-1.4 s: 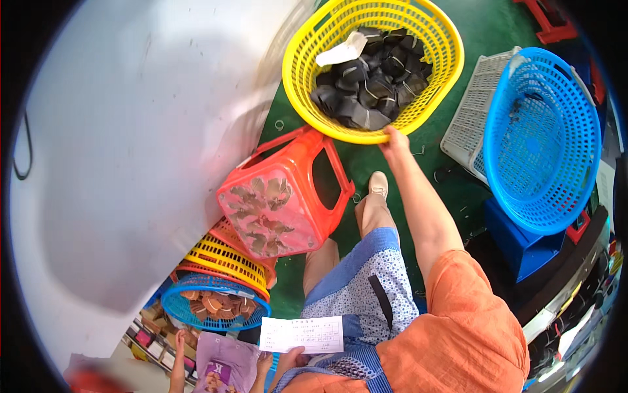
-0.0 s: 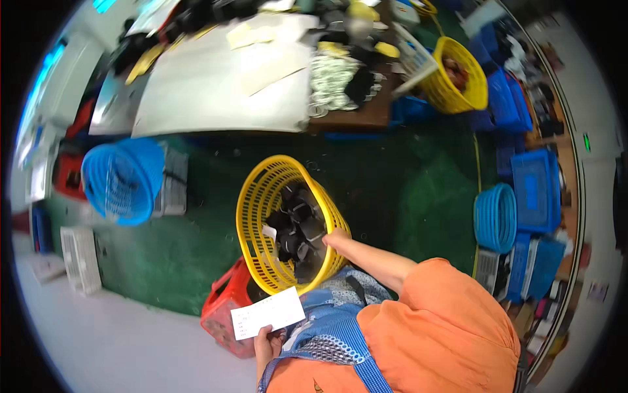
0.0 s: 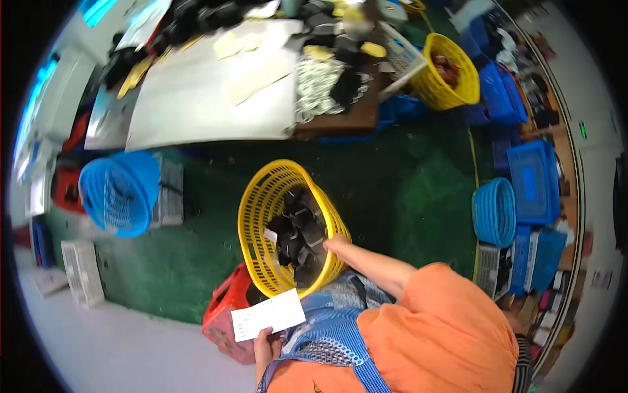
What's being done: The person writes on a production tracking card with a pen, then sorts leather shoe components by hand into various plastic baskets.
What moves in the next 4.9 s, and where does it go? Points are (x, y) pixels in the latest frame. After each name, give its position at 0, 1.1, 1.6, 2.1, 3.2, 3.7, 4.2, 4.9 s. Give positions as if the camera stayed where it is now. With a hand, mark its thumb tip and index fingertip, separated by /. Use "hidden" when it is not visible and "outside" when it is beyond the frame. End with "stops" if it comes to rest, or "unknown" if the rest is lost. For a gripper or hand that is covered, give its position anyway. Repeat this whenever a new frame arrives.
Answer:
yellow oval basket of black leather pieces: (293, 229) (403, 194) (426, 150) stops
white production tracking card: (268, 315) (377, 188) (369, 139) (428, 146) (406, 102) (407, 113) (449, 137) (494, 145)
left hand: (268, 329)/(269, 321) (374, 200)/(372, 200) (369, 140)/(363, 143) (426, 147)/(422, 152) (412, 112)/(410, 116) (398, 118)/(398, 123) (436, 132)/(437, 137) (485, 141)/(485, 143)
right hand: (326, 247)/(330, 245) (405, 226)/(407, 229) (392, 179)/(393, 181) (421, 213)/(419, 207) (440, 113)/(429, 112) (435, 129)/(429, 131) (466, 158)/(459, 156) (507, 163)/(501, 162)

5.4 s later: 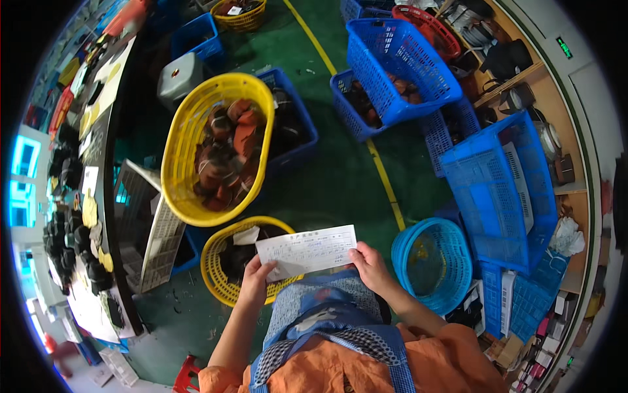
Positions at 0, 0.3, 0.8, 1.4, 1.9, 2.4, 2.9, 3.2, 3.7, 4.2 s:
white production tracking card: (307, 252) (298, 215) (263, 176) (269, 175) (253, 183) (248, 178) (226, 205) (251, 190) (267, 184) (251, 187)
large blue rectangular basket: (400, 74) (400, 74) (400, 74) (393, 65) (357, 52) (333, 37) (328, 47) (319, 45) (325, 45) (320, 49)
left hand: (273, 263)/(276, 253) (276, 234)/(274, 227) (255, 183)/(252, 186) (273, 187)/(270, 189) (250, 199)/(249, 199) (244, 198)/(243, 196) (229, 203)/(230, 199) (248, 188)/(250, 184) (258, 200)/(255, 201) (252, 196)/(243, 200)
right hand: (351, 249)/(345, 249) (357, 187)/(350, 187) (426, 120)/(426, 124) (436, 95)/(436, 96) (461, 60)/(452, 64) outside outside outside outside outside

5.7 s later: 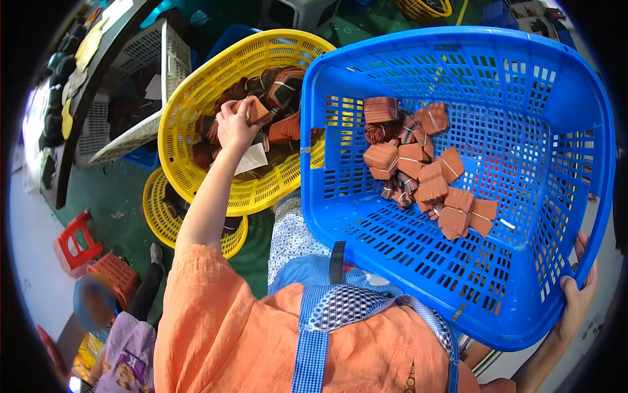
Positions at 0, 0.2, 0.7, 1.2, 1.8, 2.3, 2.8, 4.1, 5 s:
large blue rectangular basket: (459, 182) (460, 181) (451, 176) (457, 184) (459, 188) (459, 192) (450, 191) (453, 194) (454, 197)
small bundle of tan leather pieces: (255, 109) (265, 107) (280, 133) stops
bundle of brown leather pieces: (382, 109) (382, 109) (387, 113) (278, 101) (267, 107) stops
thick bundle of tan leather pieces: (382, 160) (382, 160) (382, 160) (382, 160) (343, 128) (273, 101) (290, 152) stops
bundle of tan leather pieces: hidden hidden hidden (438, 170) (438, 170) (438, 170) (407, 160) (298, 112) (298, 112)
bundle of tan leather pieces: hidden hidden hidden hidden hidden (372, 163) (372, 163) (386, 168) (251, 139)
left hand: (259, 125)/(251, 100) (266, 112)/(260, 88) (383, 127)/(388, 100) (281, 102)/(269, 81) (347, 146)/(329, 111) (274, 98)/(252, 96) (409, 172)/(415, 166) (379, 174)/(397, 158) (387, 211)/(395, 183)
right hand: (568, 283)/(582, 238) (570, 284)/(582, 243) (558, 290)/(576, 257) (567, 289)/(582, 252) (564, 291)/(578, 255) (560, 287)/(572, 254) (549, 297)/(569, 266) (558, 290)/(571, 253) (556, 290)/(572, 256)

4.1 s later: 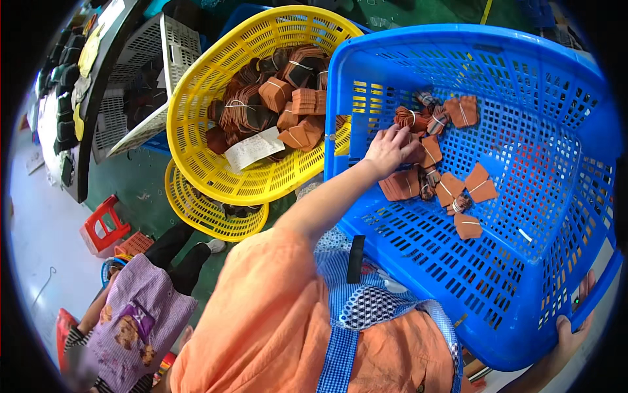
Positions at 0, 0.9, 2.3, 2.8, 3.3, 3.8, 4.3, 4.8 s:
large blue rectangular basket: (475, 187) (475, 190) (497, 197) (470, 187) (484, 209) (493, 217) (479, 215) (473, 221)
bundle of tan leather pieces: (407, 149) (263, 122) stops
bundle of tan leather pieces: (400, 184) (410, 183) (285, 111) stops
bundle of tan leather pieces: (461, 111) (461, 111) (476, 129) hidden hidden hidden hidden hidden
flat bundle of tan leather pieces: (480, 184) (480, 184) (480, 184) (473, 184) (318, 97) hidden hidden hidden
small flat bundle of tan leather pieces: (468, 226) (468, 226) (468, 226) (468, 226) (468, 226) (468, 226) (429, 216) (401, 202)
left hand: (399, 157)/(418, 141) (406, 196)/(416, 167) (460, 131)/(462, 114) (461, 192)/(465, 173) (337, 99)/(339, 75) (446, 183)/(446, 170) (427, 219)/(434, 212) (400, 205)/(395, 195)
right hand: (565, 318)/(588, 277) (563, 317)/(588, 281) (555, 325)/(576, 299) (550, 322)/(575, 288) (555, 326)/(577, 286) (550, 325)/(575, 293) (549, 325)/(573, 287) (544, 321)/(568, 279)

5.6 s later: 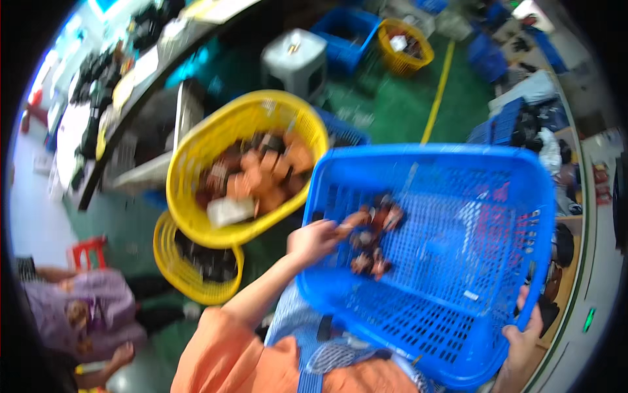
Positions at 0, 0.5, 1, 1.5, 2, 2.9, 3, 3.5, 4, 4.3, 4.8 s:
large blue rectangular basket: (430, 253) (444, 270) (467, 255) (468, 235) (491, 216) (470, 238) (470, 242) (441, 232) (464, 244) (469, 245) (483, 238)
bunch of tied brown leather strips: (378, 218) (378, 218) (378, 218) (378, 218) (378, 218) (378, 201) (389, 209) (457, 242) (453, 337) hidden hidden
left hand: (340, 243)/(336, 239) (316, 213)/(305, 201) (402, 250)/(400, 245) (430, 268)/(428, 247) (449, 276)/(441, 237) (436, 291)/(422, 262) (434, 287)/(421, 258) (419, 249)/(411, 220) (448, 259)/(440, 229) (454, 271)/(448, 232) (451, 280)/(449, 249)
right hand: (511, 333)/(528, 294) (502, 358)/(521, 324) (493, 332)/(505, 311) (494, 251)/(506, 238) (417, 174)/(428, 155) (391, 213)/(398, 200) (399, 218)/(408, 208) (484, 255)/(485, 249) (464, 336)/(469, 336) (476, 274)/(483, 265) (424, 251)/(435, 236)

